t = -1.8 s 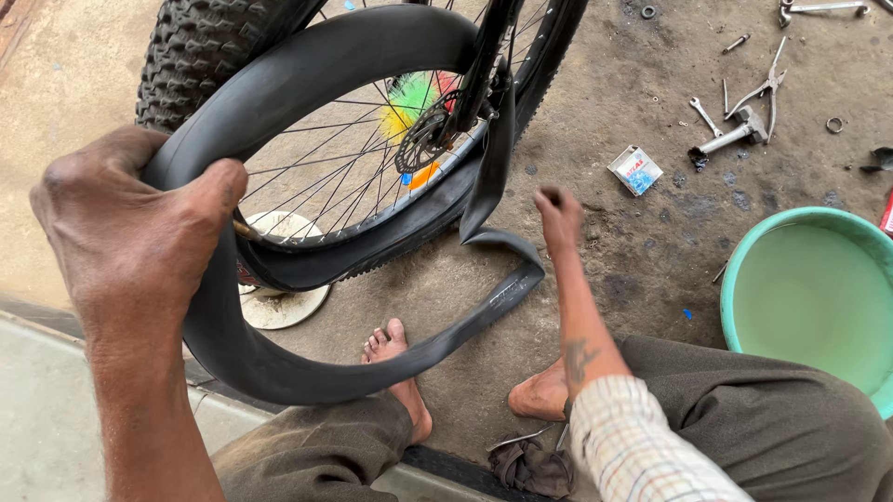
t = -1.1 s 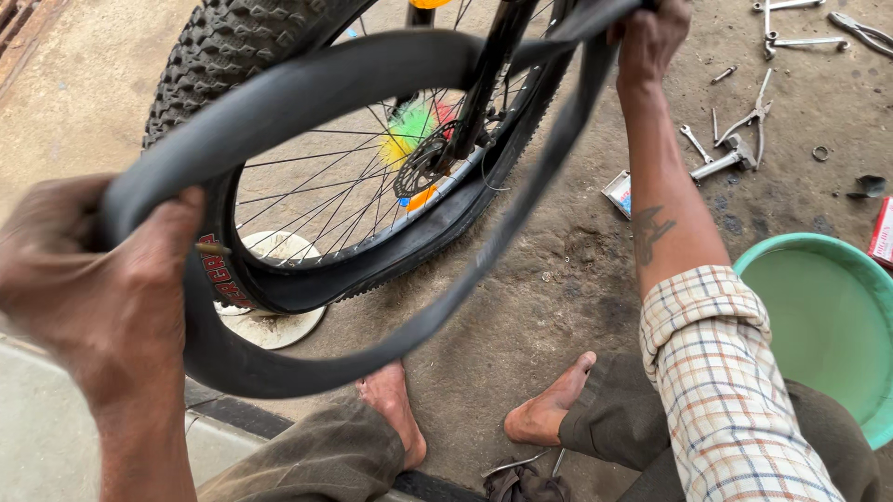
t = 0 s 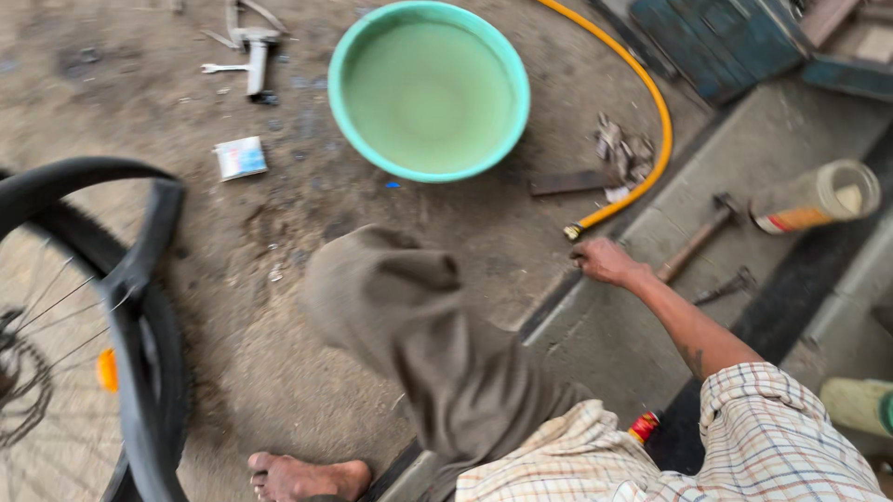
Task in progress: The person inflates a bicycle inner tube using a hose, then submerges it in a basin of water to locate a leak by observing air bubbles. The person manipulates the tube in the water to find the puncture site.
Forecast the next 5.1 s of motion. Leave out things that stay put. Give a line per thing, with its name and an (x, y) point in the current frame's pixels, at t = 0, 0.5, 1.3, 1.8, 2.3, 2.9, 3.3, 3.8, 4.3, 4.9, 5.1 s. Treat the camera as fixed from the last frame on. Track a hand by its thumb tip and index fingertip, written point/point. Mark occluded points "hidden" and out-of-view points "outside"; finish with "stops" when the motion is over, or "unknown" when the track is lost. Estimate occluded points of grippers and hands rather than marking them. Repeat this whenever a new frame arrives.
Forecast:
black bicycle inner tube: (128, 286) (165, 270) (149, 322) outside outside outside (11, 431) (10, 425) (27, 410) (25, 410) (30, 402)
orange air hose with brass nozzle: (661, 112) (724, 162) (613, 88) (565, 60) (353, 143) (367, 190) (356, 177) (347, 176) (345, 171) stops
left hand: (297, 467)/(271, 472) (299, 476)/(288, 477) outside (91, 490)/(107, 494) (80, 413)/(92, 409) (84, 400)/(86, 404) (86, 392)/(88, 399) (99, 389)/(103, 398) (128, 380)/(135, 391) (133, 384)/(141, 398) (136, 383)/(145, 396)
right hand: (579, 258)/(573, 253) (608, 269)/(609, 261) (587, 315)/(592, 300) (725, 45)/(727, 29) (220, 311)/(169, 336) (99, 342)/(86, 353) (105, 348)/(94, 344) (109, 354)/(98, 352) (127, 371)/(119, 362) (134, 374)/(131, 365) (135, 376)/(141, 372)

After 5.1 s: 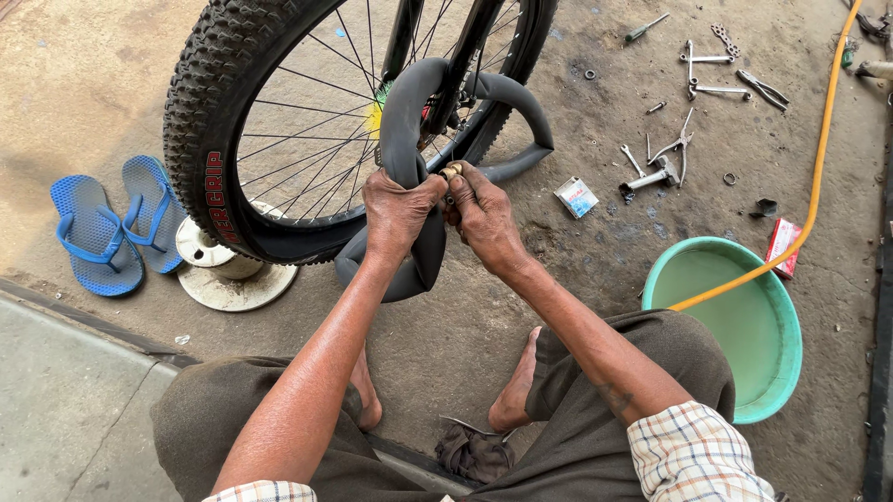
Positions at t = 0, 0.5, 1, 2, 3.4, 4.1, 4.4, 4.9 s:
black bicycle inner tube: (400, 123) (403, 126) (402, 128) (393, 135) (388, 134) (391, 138) (397, 141) (378, 158)
orange air hose with brass nozzle: (801, 241) (800, 240) (800, 236) (799, 233) (801, 234) (806, 236) (827, 262) (881, 310)
left hand: (441, 179)/(434, 191) (440, 181)/(435, 191) (439, 180)/(434, 182) (426, 189)/(420, 196) (419, 197)/(413, 207) (420, 202)/(415, 209) (417, 209)/(393, 209) (363, 107)/(326, 71)
right hand: (453, 177)/(440, 175) (451, 178)/(436, 177) (447, 178)/(436, 173) (434, 190)/(429, 184) (429, 201)/(427, 194) (429, 205)/(428, 195) (447, 226)/(452, 213) (469, 159)/(460, 168)

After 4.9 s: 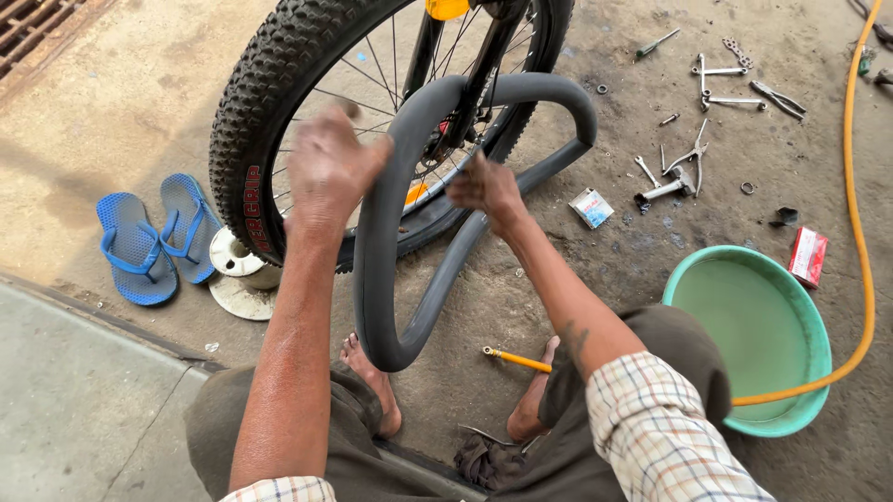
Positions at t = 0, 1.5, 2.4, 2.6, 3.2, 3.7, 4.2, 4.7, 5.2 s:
black bicycle inner tube: (391, 174) (367, 93) (361, 135) (355, 133) (307, 142) (312, 136) (264, 74) (332, 140) (282, 159)
orange air hose with brass nozzle: (865, 279) (865, 279) (865, 279) (865, 279) (859, 316) (878, 326) (887, 354) (877, 360) (857, 298)
right hand: (478, 173)/(470, 182) (414, 110)/(419, 47) (298, 194)/(276, 160) (314, 197)/(282, 163) (486, 381)/(487, 364) (459, 338)/(454, 324) (560, 192)/(564, 178) (648, 159)/(650, 146) (468, 247)/(450, 248)

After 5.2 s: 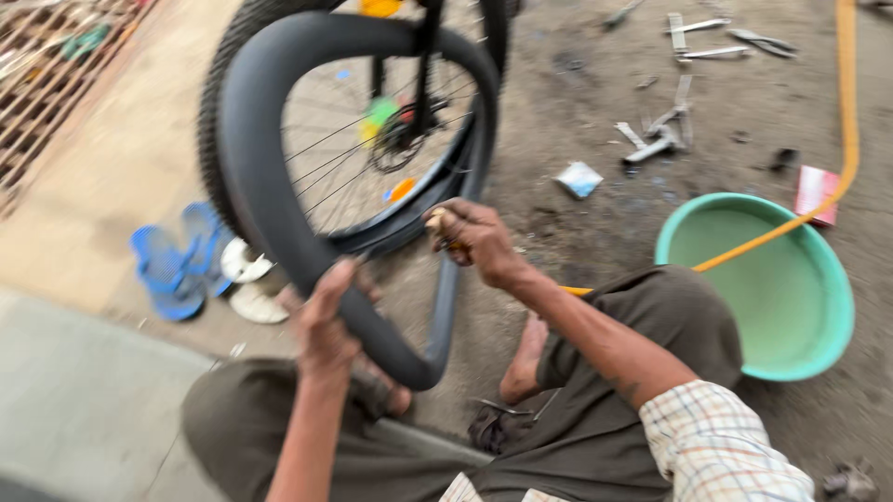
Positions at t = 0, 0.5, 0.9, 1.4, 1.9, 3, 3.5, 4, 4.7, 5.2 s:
black bicycle inner tube: (254, 153) (306, 193) (307, 196) (303, 196) (291, 192) (281, 192) (303, 247) (339, 328) (242, 274) (242, 274)
orange air hose with brass nozzle: (830, 202) (666, 217) (657, 213) (663, 213) (679, 205) (706, 204) (664, 225) (689, 244) (517, 387) (517, 387)
left hand: (339, 273)/(348, 268) (367, 249)/(381, 237) (367, 251)/(381, 240) (368, 255)/(382, 244) (361, 246)/(373, 245) (355, 253)/(367, 246) (340, 256)/(350, 246) (322, 263)/(316, 256) outside outside
right hand: (443, 213)/(427, 218) (414, 202)/(395, 213) (406, 211)/(388, 223) (405, 214)/(388, 225) (392, 225)/(377, 227) (380, 231)/(373, 226) (372, 234)/(372, 232) (400, 219)/(406, 216) (515, 385)/(509, 385) outside

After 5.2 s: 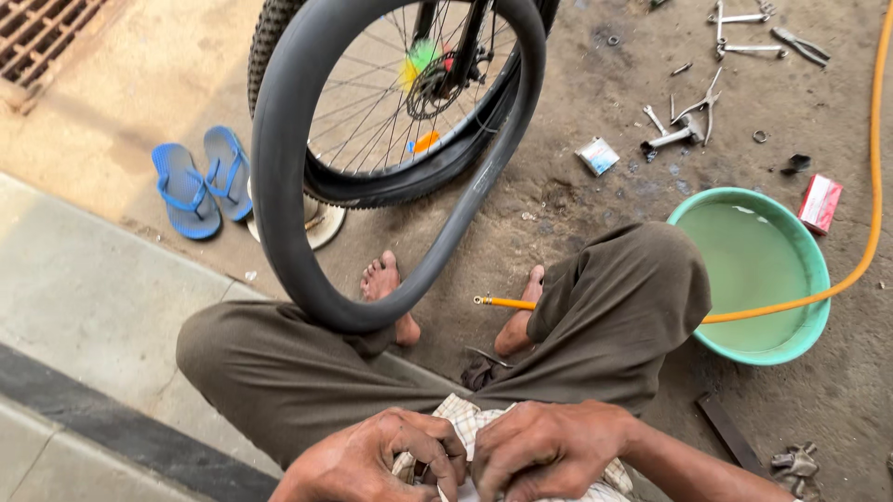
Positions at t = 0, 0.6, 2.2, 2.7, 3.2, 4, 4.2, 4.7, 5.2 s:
black bicycle inner tube: (279, 153) (279, 153) (279, 153) (279, 153) (279, 153) (279, 153) (294, 146) (297, 110) (319, 128)
orange air hose with brass nozzle: (865, 265) (865, 265) (865, 265) (865, 265) (865, 265) (865, 265) (865, 265) (785, 278) (753, 217)
left hand: (435, 499)/(436, 478) (448, 455)/(455, 450) (476, 468)/(491, 449) (466, 476)/(477, 457) (479, 459)/(473, 452) (368, 342)/(366, 322) (325, 249)/(270, 221) (338, 244)/(330, 233) (367, 231)/(363, 227)
right hand: outside/(497, 500) (503, 459)/(503, 449) (511, 369)/(519, 368) (515, 377)/(525, 376) (511, 427)/(523, 422) (499, 402)/(494, 377) (462, 285)/(471, 274) (486, 314)/(484, 302) (456, 226)/(459, 210)

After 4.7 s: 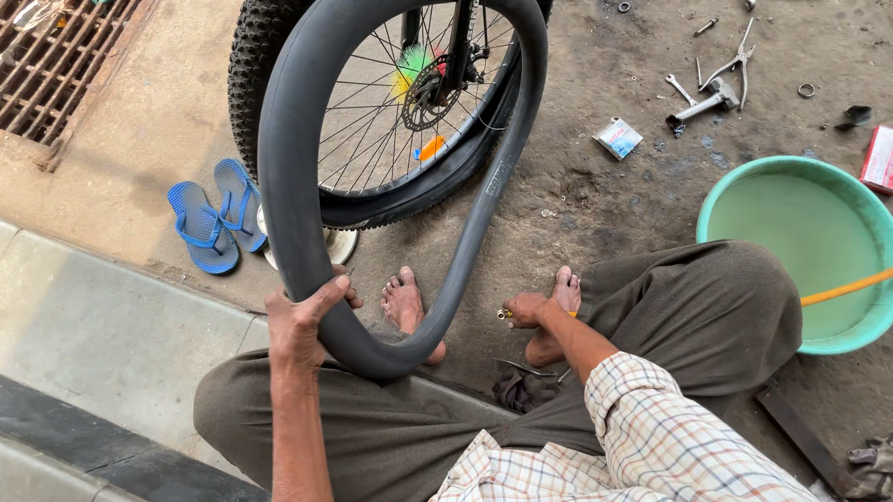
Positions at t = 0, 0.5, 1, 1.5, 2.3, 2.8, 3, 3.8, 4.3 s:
black bicycle inner tube: (289, 153) (313, 171) (326, 185) (336, 203) (332, 208) (322, 196) (323, 194) (316, 185) (307, 171)
orange air hose with brass nozzle: (844, 290) (819, 256) (763, 253) (687, 235) (680, 232) (708, 219) (709, 218) (751, 201) (790, 211)
left hand: (345, 284)/(337, 271) (372, 270)/(369, 263) (388, 265)/(395, 254) (398, 268)/(406, 258) (395, 264)/(401, 263) (391, 266)/(399, 270) (391, 266)/(398, 270) (387, 269)/(393, 266) (378, 265)/(378, 258)
right hand: (510, 323)/(508, 310) (470, 244)/(471, 228) (457, 227)/(459, 219) (441, 224)/(422, 230) (428, 237)/(412, 238) (416, 243)/(403, 241) (416, 245)/(405, 241) (411, 246)/(402, 240) (412, 214)/(409, 208)

